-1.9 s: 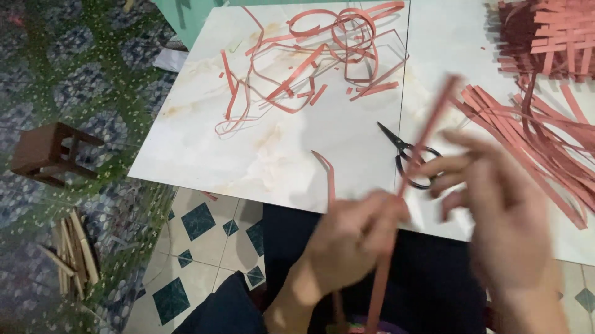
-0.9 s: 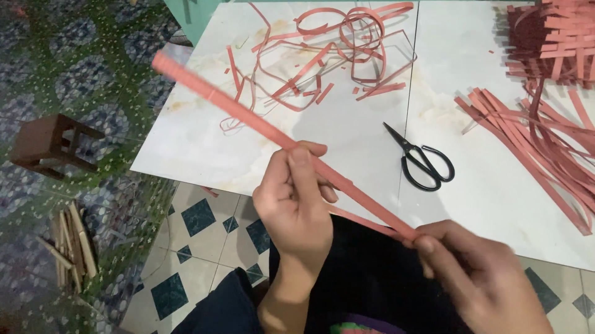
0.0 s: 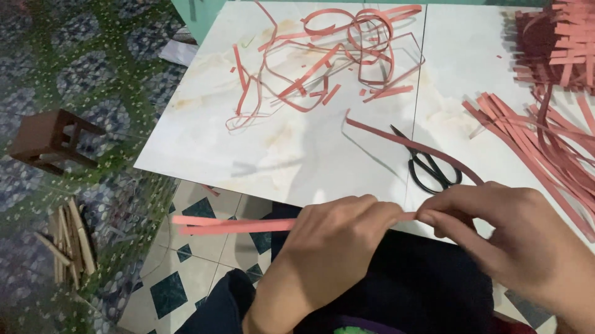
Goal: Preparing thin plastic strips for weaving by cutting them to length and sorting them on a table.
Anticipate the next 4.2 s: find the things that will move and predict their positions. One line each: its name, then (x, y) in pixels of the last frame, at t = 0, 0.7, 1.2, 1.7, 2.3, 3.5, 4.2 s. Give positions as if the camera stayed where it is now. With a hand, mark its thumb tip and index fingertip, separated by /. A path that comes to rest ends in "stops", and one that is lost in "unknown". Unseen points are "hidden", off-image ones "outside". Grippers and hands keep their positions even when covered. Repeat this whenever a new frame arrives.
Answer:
black scissors: (426, 162) (426, 162) (426, 162) (426, 162) (422, 157) (433, 201) (431, 216)
short pink plastic strip: (288, 225) (289, 223) (275, 236) (278, 227) (247, 241) (317, 196) (315, 196)
long pink plastic strip: (414, 216) (410, 213) (416, 211) (395, 206) (358, 156) (436, 168) (431, 170)
left hand: (386, 222)/(395, 218) (398, 217)/(395, 213) (387, 221)/(395, 200) (384, 214)/(388, 197) (334, 171)/(347, 181) (403, 167)/(409, 183) (398, 166)/(402, 188)
right hand: (426, 218)/(420, 220) (412, 211)/(421, 230) (430, 192)/(426, 217) (399, 207)/(405, 217) (426, 168)/(438, 152) (444, 216)/(444, 251) (428, 229)/(441, 251)

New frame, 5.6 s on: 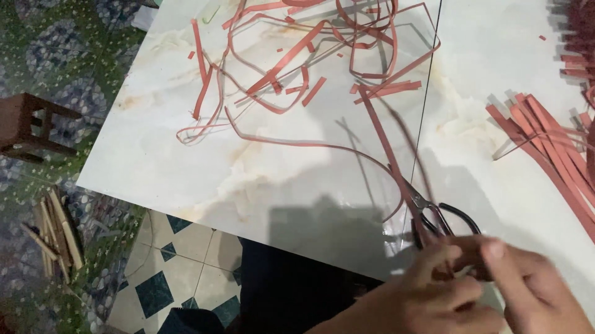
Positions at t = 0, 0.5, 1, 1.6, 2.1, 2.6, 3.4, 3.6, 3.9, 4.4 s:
short pink plastic strip: (402, 186) (477, 199) (515, 186) (547, 175) (470, 190) (479, 183) (445, 190) (463, 197) (517, 220) (538, 197)
long pink plastic strip: (321, 145) (321, 145) (321, 145) (321, 145) (321, 145) (332, 153) (398, 164) (400, 177) (396, 196) (384, 223)
cut piece of pink plastic strip: (426, 181) (488, 204) hidden hidden hidden hidden hidden hidden hidden hidden
left hand: (483, 299)/(484, 308) (483, 311)/(513, 310) (403, 243)/(423, 216) (355, 205)/(361, 195) (382, 147)/(347, 168) (321, 153)/(328, 144) (393, 187)/(390, 201) (398, 219)/(394, 218) (392, 235)/(396, 213) (327, 236)/(357, 223)
right hand: (482, 231)/(447, 228) (487, 250)/(462, 246) unknown

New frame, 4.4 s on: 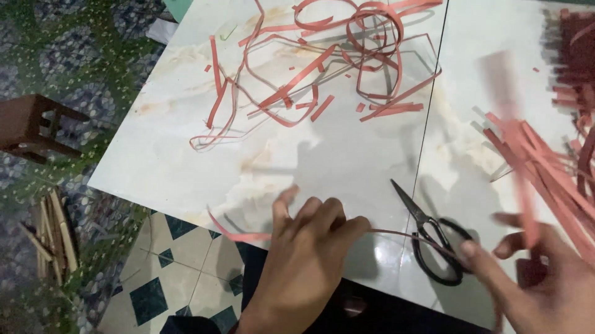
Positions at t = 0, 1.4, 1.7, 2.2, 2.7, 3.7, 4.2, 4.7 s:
short pink plastic strip: (528, 213) (508, 226) (427, 200) (428, 199) (418, 210) (426, 213) (502, 195) (489, 191)
long pink plastic strip: (386, 232) (379, 161) (406, 154) (399, 158) (431, 178) (437, 180) (519, 177) (505, 172)
left hand: (332, 242)/(361, 231) (364, 210)/(366, 236) (392, 227)/(394, 256) (394, 237)/(389, 266) (414, 252)/(406, 273) (418, 264)/(418, 279) (445, 304)/(419, 313) (436, 298)/(403, 319)
right hand: (473, 244)/(496, 230) (464, 265)/(455, 269) (418, 249)/(409, 249) (409, 248)/(413, 231) (429, 243)/(439, 221) (424, 244)/(408, 243) (490, 217)/(480, 220) (471, 215)/(466, 198)

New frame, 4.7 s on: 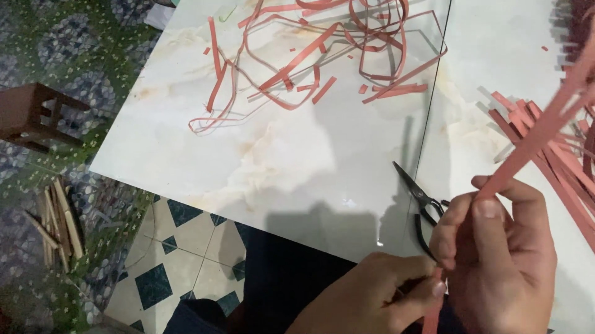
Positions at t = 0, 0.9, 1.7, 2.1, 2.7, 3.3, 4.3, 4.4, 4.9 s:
short pink plastic strip: (502, 176) (505, 168) (507, 165) (508, 163) (473, 173) (496, 193) (375, 263) stops
long pink plastic strip: (521, 156) (519, 151) (521, 146) (522, 143) (492, 150) (525, 164) (370, 188) (365, 189) (356, 197)
left hand: (444, 284)/(410, 305) (443, 297)/(438, 294) (442, 295)/(438, 297) (444, 294)/(437, 297) (427, 261)/(425, 252) (427, 295)/(424, 313) (366, 255)/(398, 238) (364, 250)/(392, 238) (368, 252)/(389, 239)
right hand: (483, 201)/(477, 184) (484, 198)/(490, 162) (485, 201)/(489, 162) (484, 201)/(488, 164) (440, 215)/(441, 189) (457, 237)/(449, 203) (386, 291)/(361, 289) (385, 294)/(364, 292) (393, 305)/(371, 291)

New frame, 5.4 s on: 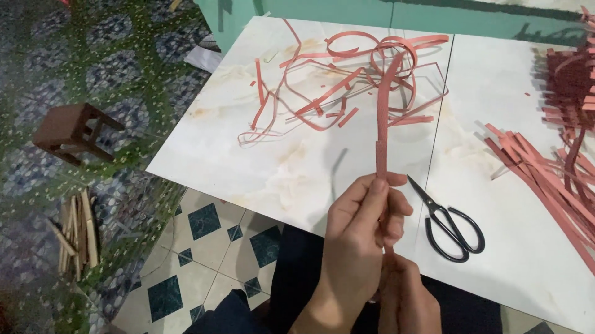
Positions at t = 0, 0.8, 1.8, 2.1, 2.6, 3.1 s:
black scissors: (445, 219) (445, 219) (465, 261) (463, 240) (458, 244) (455, 247)
short pink plastic strip: (385, 232) (394, 226) (321, 231) (335, 220) stops
long pink plastic strip: (382, 167) (448, 190) (416, 205) (417, 209) (418, 211) (335, 220)
left hand: (378, 180)/(405, 181) (423, 202)/(447, 218) (436, 200)/(443, 217) (451, 204)/(448, 227) (449, 207)/(451, 227) (445, 202)/(441, 225)
right hand: (389, 273)/(376, 260) (397, 267)/(395, 252) (467, 276)/(457, 270) (471, 265)/(448, 255) (458, 268)/(458, 284) (449, 264)/(456, 280)

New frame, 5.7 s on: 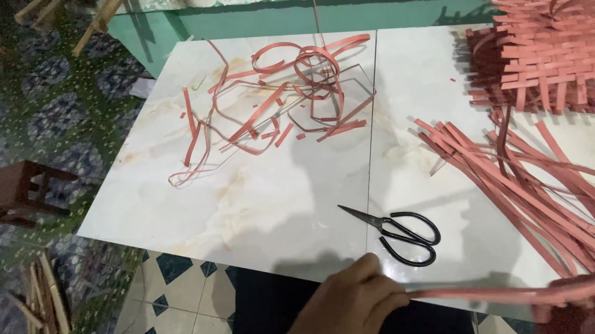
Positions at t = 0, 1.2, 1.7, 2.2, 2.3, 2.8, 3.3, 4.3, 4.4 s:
short pink plastic strip: (483, 295) (323, 219) (381, 217) (364, 208) (362, 205) (360, 210) stops
curled pink plastic strip: (265, 108) (265, 108) (265, 108) (265, 104) (268, 99) (288, 125) (278, 40) (294, 93) (296, 100)
left hand: (398, 300)/(400, 297) (327, 236)/(330, 234) (312, 206)/(322, 199) (231, 133)/(235, 129) (229, 124)/(235, 121) (270, 182)/(274, 185) (261, 62)/(273, 59) unknown

